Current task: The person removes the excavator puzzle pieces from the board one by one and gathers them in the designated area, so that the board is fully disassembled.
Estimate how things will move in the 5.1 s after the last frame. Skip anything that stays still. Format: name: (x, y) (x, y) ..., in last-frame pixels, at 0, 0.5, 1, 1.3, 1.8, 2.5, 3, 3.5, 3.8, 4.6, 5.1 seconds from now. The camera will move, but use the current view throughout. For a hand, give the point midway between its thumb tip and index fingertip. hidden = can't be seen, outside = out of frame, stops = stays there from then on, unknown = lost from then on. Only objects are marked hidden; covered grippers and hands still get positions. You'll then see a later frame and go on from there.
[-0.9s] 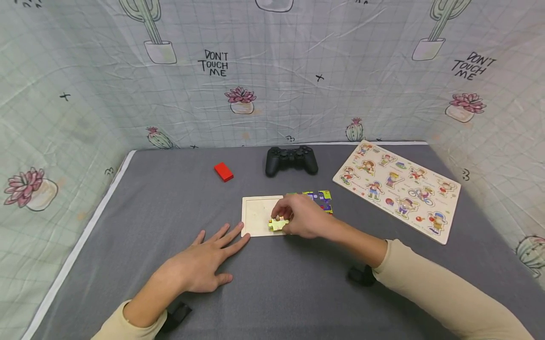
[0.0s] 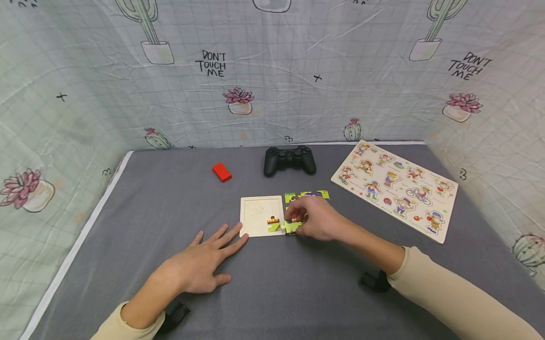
light green puzzle piece: (292, 227) (302, 226) (311, 226) stops
right hand: (291, 226) (301, 227) (311, 226) (312, 227) (311, 228) (309, 230) (309, 230) (310, 231) (305, 228) (272, 226) (271, 226)

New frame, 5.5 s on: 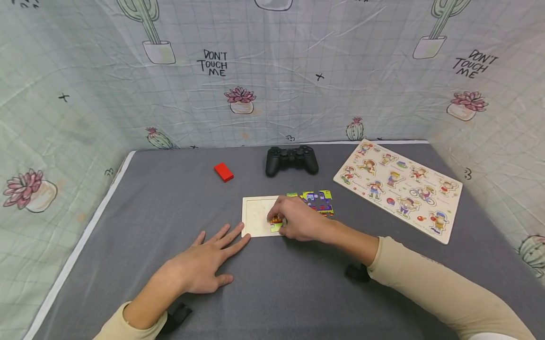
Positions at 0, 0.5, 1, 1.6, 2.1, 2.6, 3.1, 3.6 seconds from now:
green and orange puzzle piece: (276, 225) (277, 224) (278, 225) (290, 224) (304, 223) (315, 223) (326, 222) (331, 224)
right hand: (273, 226) (273, 227) (276, 228) (288, 227) (301, 226) (312, 226) (324, 224) (330, 225)

